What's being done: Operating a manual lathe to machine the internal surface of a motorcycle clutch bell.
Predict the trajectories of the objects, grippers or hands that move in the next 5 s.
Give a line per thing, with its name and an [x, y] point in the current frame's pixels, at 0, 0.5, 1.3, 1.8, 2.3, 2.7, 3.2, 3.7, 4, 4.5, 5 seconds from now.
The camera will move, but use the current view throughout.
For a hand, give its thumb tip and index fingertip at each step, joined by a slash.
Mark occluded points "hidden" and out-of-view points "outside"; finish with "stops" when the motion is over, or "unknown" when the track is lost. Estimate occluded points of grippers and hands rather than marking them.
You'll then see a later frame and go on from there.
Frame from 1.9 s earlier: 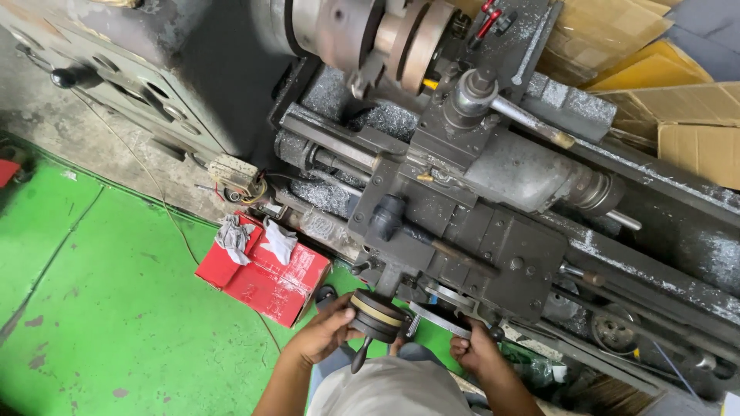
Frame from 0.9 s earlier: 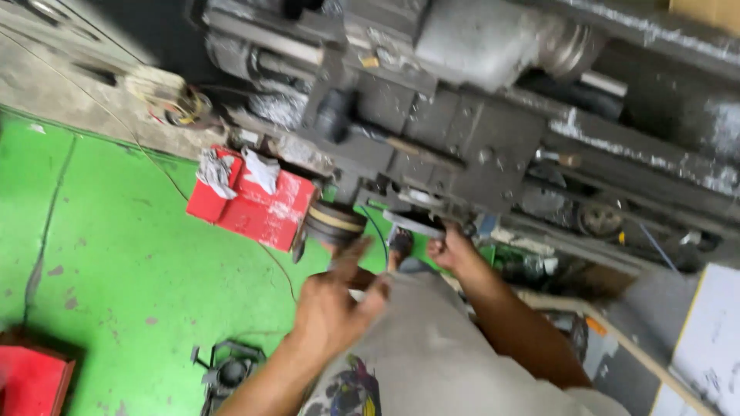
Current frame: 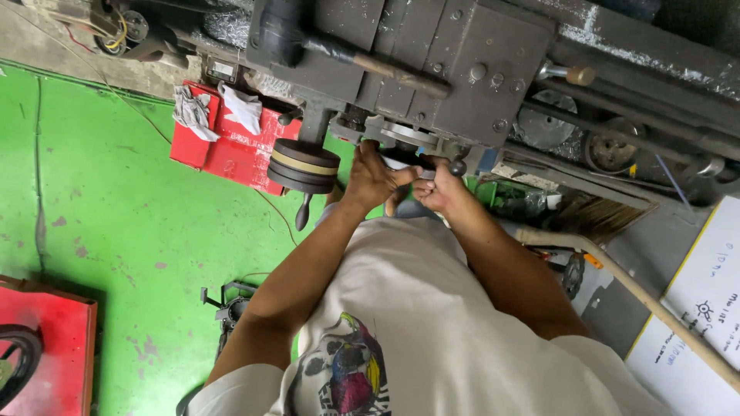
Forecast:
left hand: [420, 171]/[376, 148] [421, 173]/[376, 151] [400, 163]/[368, 135] [419, 167]/[387, 141] [415, 166]/[422, 155] [417, 166]/[420, 156] [421, 167]/[376, 139] [414, 161]/[419, 153] [420, 164]/[376, 137] [422, 172]/[376, 143] [383, 221]/[332, 152]
right hand: [422, 162]/[419, 168] [425, 156]/[420, 168] [439, 183]/[435, 192] [426, 173]/[417, 181] [452, 189]/[442, 197] [465, 211]/[455, 219] [469, 215]/[459, 223] [431, 166]/[422, 175] [437, 170]/[428, 178] [432, 161]/[426, 169] [431, 163]/[428, 169]

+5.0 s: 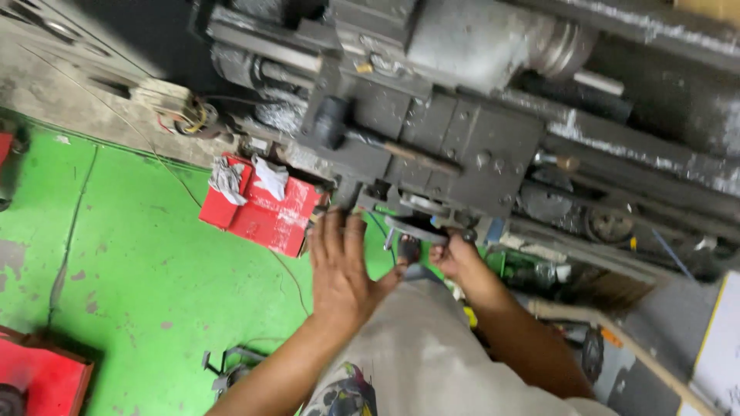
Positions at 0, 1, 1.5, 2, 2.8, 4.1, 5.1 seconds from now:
left hand: [403, 278]/[362, 215] [356, 244]/[303, 204] [359, 243]/[306, 201] [358, 244]/[306, 198] stops

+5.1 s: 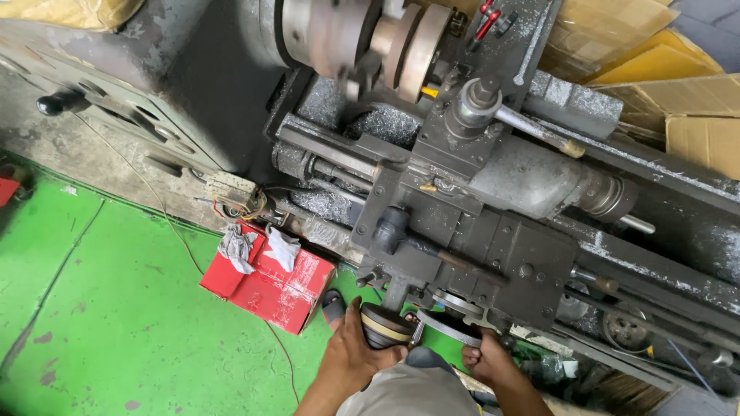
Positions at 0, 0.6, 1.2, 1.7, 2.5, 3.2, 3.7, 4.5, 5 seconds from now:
left hand: [407, 353]/[356, 298] [407, 352]/[355, 298] [374, 331]/[363, 303] [377, 335]/[378, 309] [477, 347]/[433, 309] [476, 345]/[432, 315] [477, 347]/[433, 314] [475, 342]/[430, 311] [476, 349]/[431, 316]
right hand: [473, 328]/[472, 331] [477, 332]/[471, 327] [473, 327]/[471, 329] [468, 326]/[469, 335] [468, 327]/[466, 336] [466, 333]/[465, 336] [472, 335]/[461, 341] stops

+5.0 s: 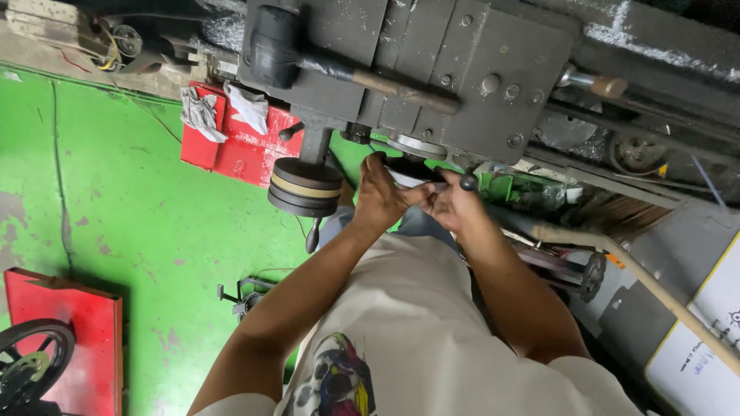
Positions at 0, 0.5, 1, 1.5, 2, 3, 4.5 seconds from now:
dark cross-slide handwheel with brass ring: [305, 187] [305, 187] [308, 183] [316, 180] [319, 182] [318, 180] [306, 183]
left hand: [432, 187]/[383, 157] [416, 256]/[385, 199] [265, 180]/[277, 147] [331, 202]/[260, 141] [335, 209]/[261, 142] [334, 208]/[266, 147] [309, 206]/[266, 147]
right hand: [440, 169]/[431, 180] [438, 167]/[432, 174] [440, 164]/[443, 169] [454, 166]/[445, 172] [448, 167]/[449, 175] [448, 166]/[447, 173] [447, 166]/[442, 168]

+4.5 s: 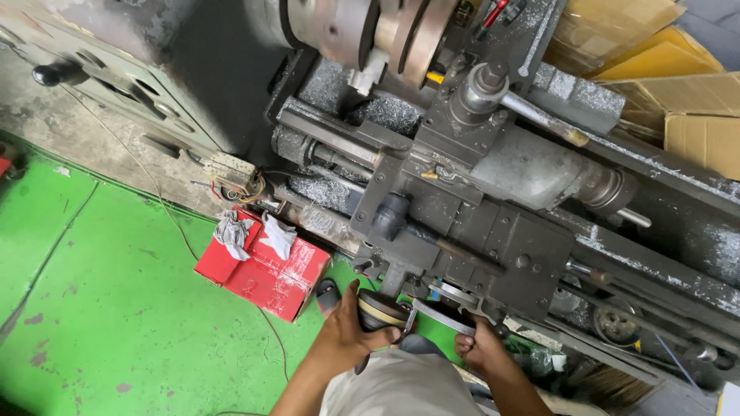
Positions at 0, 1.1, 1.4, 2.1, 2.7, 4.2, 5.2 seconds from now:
left hand: [400, 332]/[355, 280] [348, 306]/[393, 309] [347, 306]/[390, 306] [378, 318]/[361, 288] [472, 344]/[425, 305] [471, 335]/[428, 306] [472, 329]/[428, 299]
right hand: [466, 317]/[462, 318] [463, 314]/[462, 314] [464, 316]/[463, 318] [459, 315]/[461, 323] [460, 312]/[459, 324] [459, 323]/[454, 328] [446, 324]/[443, 325]

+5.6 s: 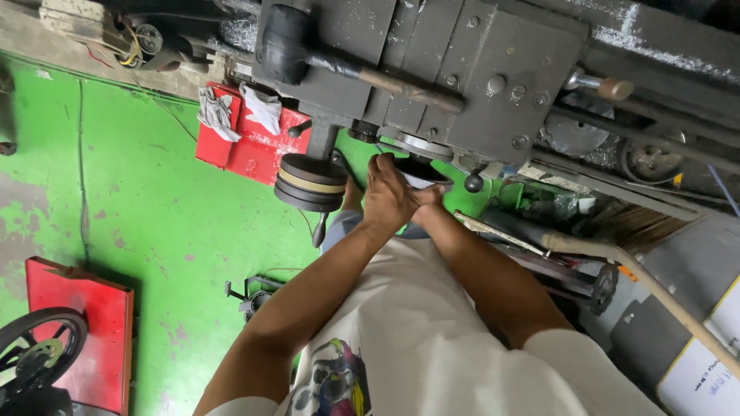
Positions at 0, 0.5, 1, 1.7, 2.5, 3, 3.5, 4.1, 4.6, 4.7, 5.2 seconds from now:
left hand: [442, 188]/[392, 159] [438, 192]/[391, 155] [351, 220]/[270, 157] [326, 197]/[253, 148] [324, 207]/[259, 142] [325, 205]/[261, 142] [322, 205]/[268, 144] [328, 203]/[270, 144] [324, 204]/[269, 143] stops
right hand: [439, 181]/[434, 181] [449, 171]/[441, 177] [446, 168]/[442, 179] [446, 173]/[450, 177] [453, 168]/[454, 180] stops

